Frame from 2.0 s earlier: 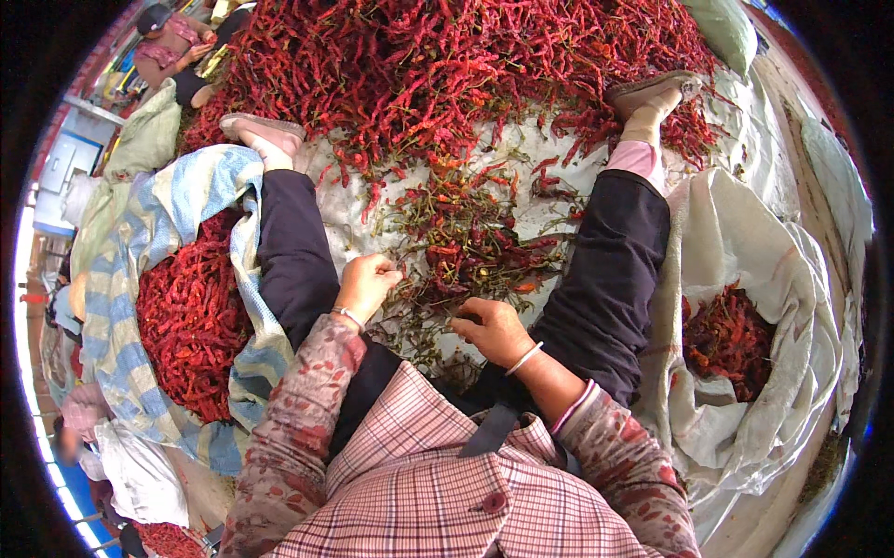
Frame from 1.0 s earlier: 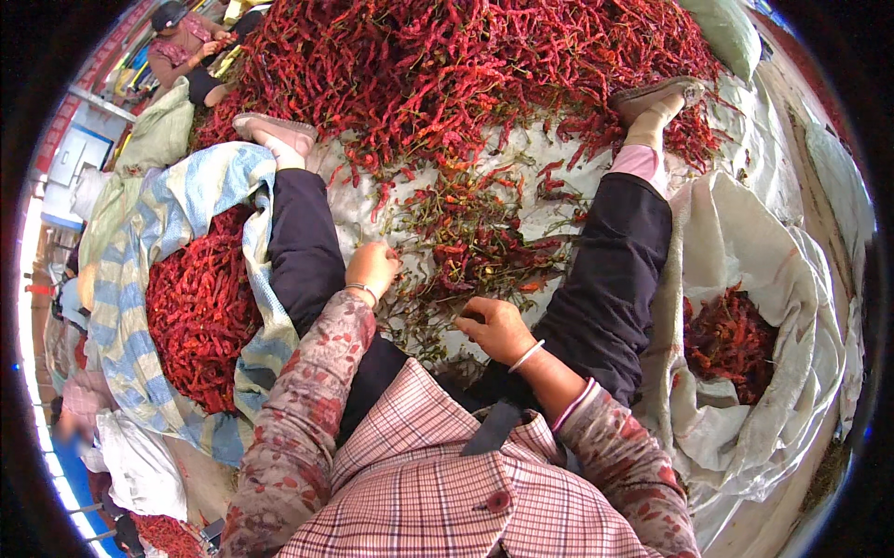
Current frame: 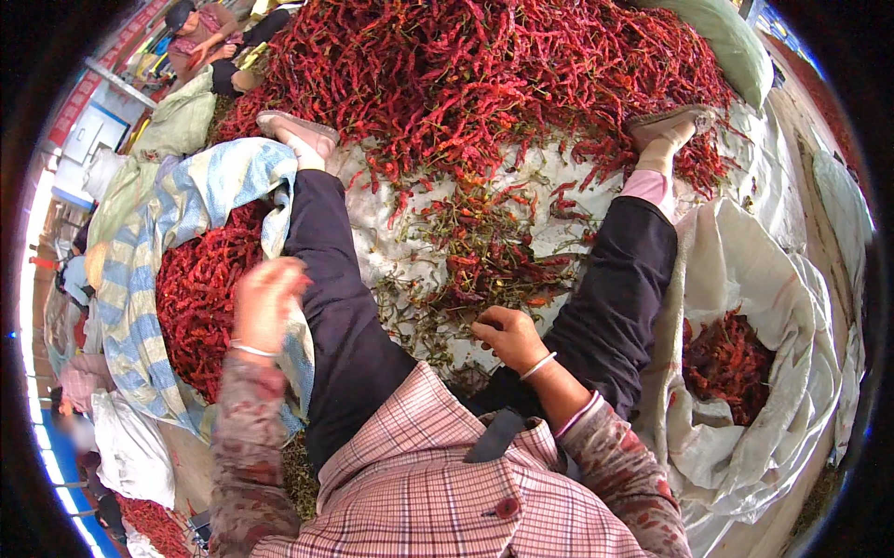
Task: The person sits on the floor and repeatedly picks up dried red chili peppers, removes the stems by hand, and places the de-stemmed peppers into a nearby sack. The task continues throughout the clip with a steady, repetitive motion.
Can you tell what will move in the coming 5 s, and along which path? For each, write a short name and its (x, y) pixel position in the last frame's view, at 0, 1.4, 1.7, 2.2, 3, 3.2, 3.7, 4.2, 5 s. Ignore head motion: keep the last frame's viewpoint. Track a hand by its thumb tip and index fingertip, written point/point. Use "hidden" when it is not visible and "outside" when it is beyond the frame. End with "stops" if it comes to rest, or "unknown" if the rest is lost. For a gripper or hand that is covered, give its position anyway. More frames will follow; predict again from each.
handful of dried red chili peppers: hidden hidden hidden hidden hidden hidden (470, 349) (468, 296) (457, 333)
dried red chili pepper: hidden hidden hidden hidden hidden hidden (421, 283) (444, 311) (450, 328)
left hand: (294, 269)/(300, 264) (481, 341)/(478, 332) (486, 335)/(491, 308) (447, 320)/(449, 327) (420, 322)/(419, 314) (425, 292)/(426, 292) (415, 304)/(417, 317) (443, 327)/(443, 337) (447, 326)/(448, 336)
right hand: (474, 328)/(480, 328) (482, 300)/(470, 309) (490, 301)/(479, 310) (460, 325)/(459, 338) (465, 336)/(457, 341) (464, 335)/(457, 335) (468, 330)/(460, 327) (469, 300)/(470, 309) (454, 334)/(453, 337)

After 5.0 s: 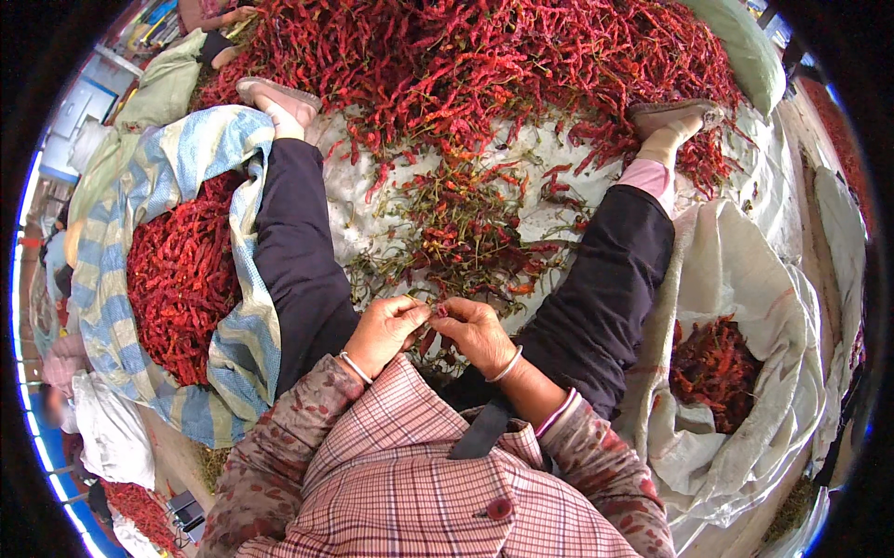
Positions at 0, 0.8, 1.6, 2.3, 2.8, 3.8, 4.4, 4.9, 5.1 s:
handful of dried red chili peppers: (437, 318) (440, 366) (453, 289) (428, 314) (487, 291) (470, 301) (475, 296) (493, 293) (491, 293)
curved orange-red chili pepper: hidden hidden hidden hidden hidden (425, 284) (475, 293) hidden hidden
left hand: (427, 310)/(428, 320) (405, 271)/(395, 269) (432, 322)/(424, 312) (423, 302)/(413, 308) (376, 297)/(373, 287) (422, 289)/(423, 273) (411, 285)/(414, 286) (445, 295)/(430, 293) (429, 296)/(421, 293)
right hand: (434, 320)/(433, 322) (431, 345)/(430, 343) (445, 286)/(447, 289) (419, 325)/(421, 316) (471, 298)/(480, 306) (456, 307)/(466, 311) (454, 308)/(452, 305) (465, 301)/(470, 293) (464, 303)/(468, 298)

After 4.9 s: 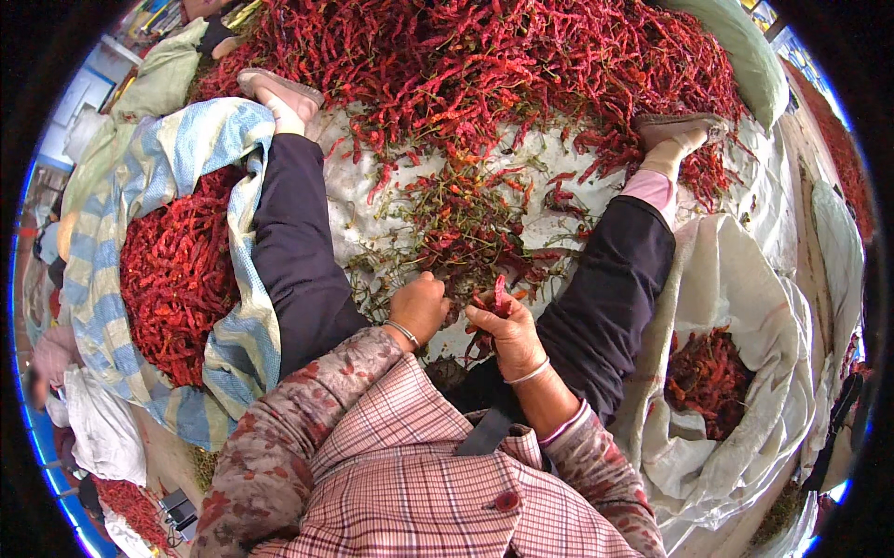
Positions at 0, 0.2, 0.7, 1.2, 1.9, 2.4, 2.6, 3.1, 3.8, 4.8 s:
handful of dried red chili peppers: (499, 301) (496, 301) (479, 314) (494, 301) (472, 296) (484, 303) (504, 298) (488, 301) (489, 298) (507, 301)
left hand: (447, 300)/(433, 297) (433, 301)/(424, 298) (433, 320)/(422, 326) (429, 270)/(419, 272) (443, 314)/(442, 305) (461, 339)/(457, 343) (434, 329)/(437, 315) (420, 261)/(410, 256) (456, 322)/(452, 313) (412, 258)/(415, 259)
right hand: (471, 309)/(476, 301) (469, 311)/(473, 305) (459, 312)/(463, 309) (468, 306)/(469, 301) (454, 302)/(454, 309) (470, 300)/(469, 304) (483, 298)/(483, 298) (459, 309)/(463, 305) (468, 305)/(467, 306) (497, 302)/(496, 292)

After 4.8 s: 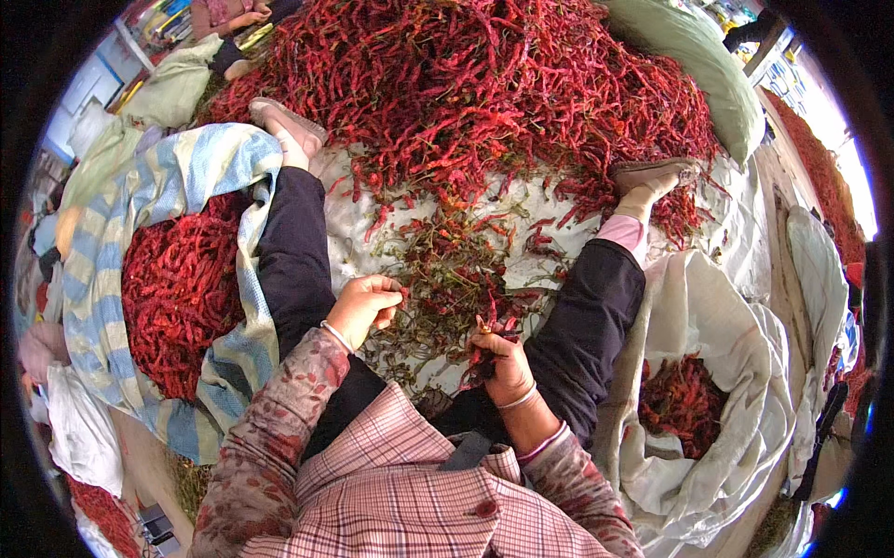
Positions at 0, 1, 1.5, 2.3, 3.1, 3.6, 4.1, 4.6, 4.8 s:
handful of dried red chili peppers: (489, 335) (490, 336) (474, 340) (695, 382) hidden hidden hidden hidden hidden
left hand: (403, 294)/(406, 295) (408, 292)/(403, 299) (443, 330)/(440, 342) (427, 308)/(425, 310) (417, 329)/(402, 321) (419, 332)/(413, 326) (424, 308)/(419, 299) (442, 318)/(438, 316) (440, 318)/(429, 321)
right hand: (480, 336)/(479, 327) (468, 334)/(474, 330) (453, 348)/(452, 339) (681, 390)/(693, 372) (444, 353)/(448, 348) (438, 317)/(434, 322) (451, 315)/(447, 320) (435, 337)/(437, 333) (440, 335)/(440, 334)

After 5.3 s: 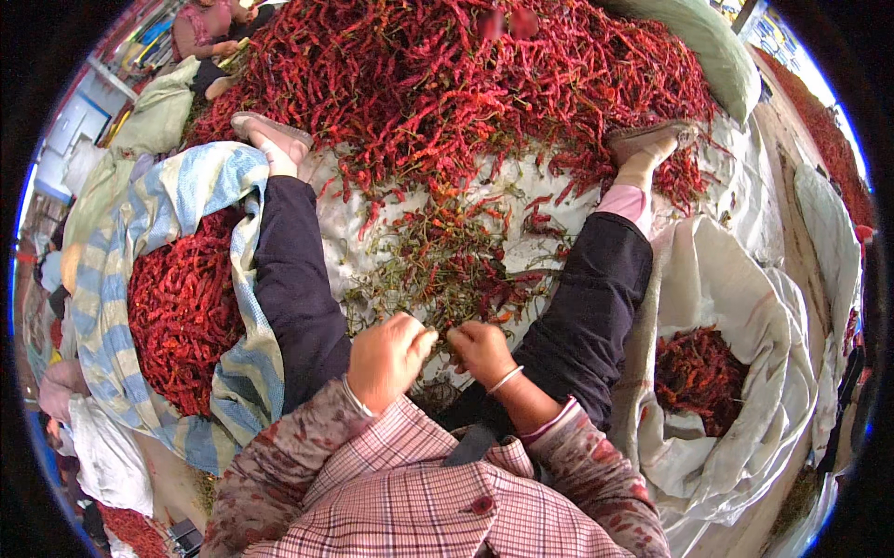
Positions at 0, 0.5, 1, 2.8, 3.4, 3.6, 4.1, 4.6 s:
handful of red and orange chili peppers: hidden (481, 336) (479, 342) hidden (471, 383) (476, 374) (482, 332) (463, 344)
left hand: (425, 339)/(410, 341) (421, 299)/(411, 298) (406, 305)/(402, 299) (472, 371)/(476, 373) (490, 288)/(482, 283) (505, 292)/(501, 282) (475, 315)/(467, 312) (442, 326)/(439, 326)
right hand: (449, 339)/(455, 347) (475, 308)/(472, 315) (473, 313)/(471, 319) (461, 319)/(465, 328) (455, 361)/(456, 364) (465, 357)/(467, 359) (481, 315)/(479, 318) (457, 346)/(456, 335)

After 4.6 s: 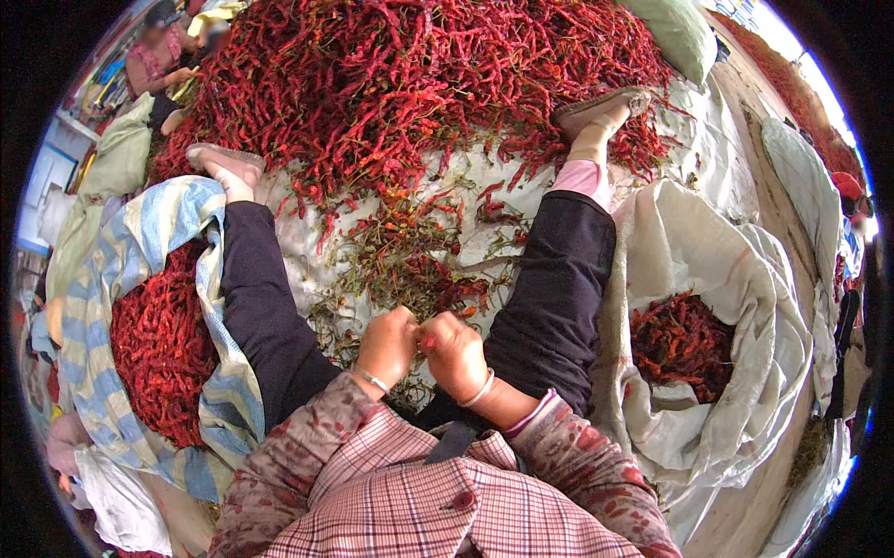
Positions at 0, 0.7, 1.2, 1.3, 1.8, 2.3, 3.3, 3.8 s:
handful of red and orange chili peppers: (429, 342) (412, 390) (436, 341) (450, 338) (446, 343) (441, 322) (425, 350) (435, 368)
left hand: (409, 326)/(407, 326) (448, 295)/(440, 289) (424, 334)/(428, 311) (418, 316)/(420, 296) (447, 290)/(447, 288) (437, 344)/(437, 336) (413, 327)/(417, 336) (410, 353)/(402, 356)
right hand: (424, 345)/(420, 334) (401, 401)/(405, 396) (428, 322)/(425, 330) (433, 325)/(432, 331) (426, 342)/(430, 342) (440, 313)/(434, 320) (419, 346)/(412, 348) (421, 362)/(415, 362)

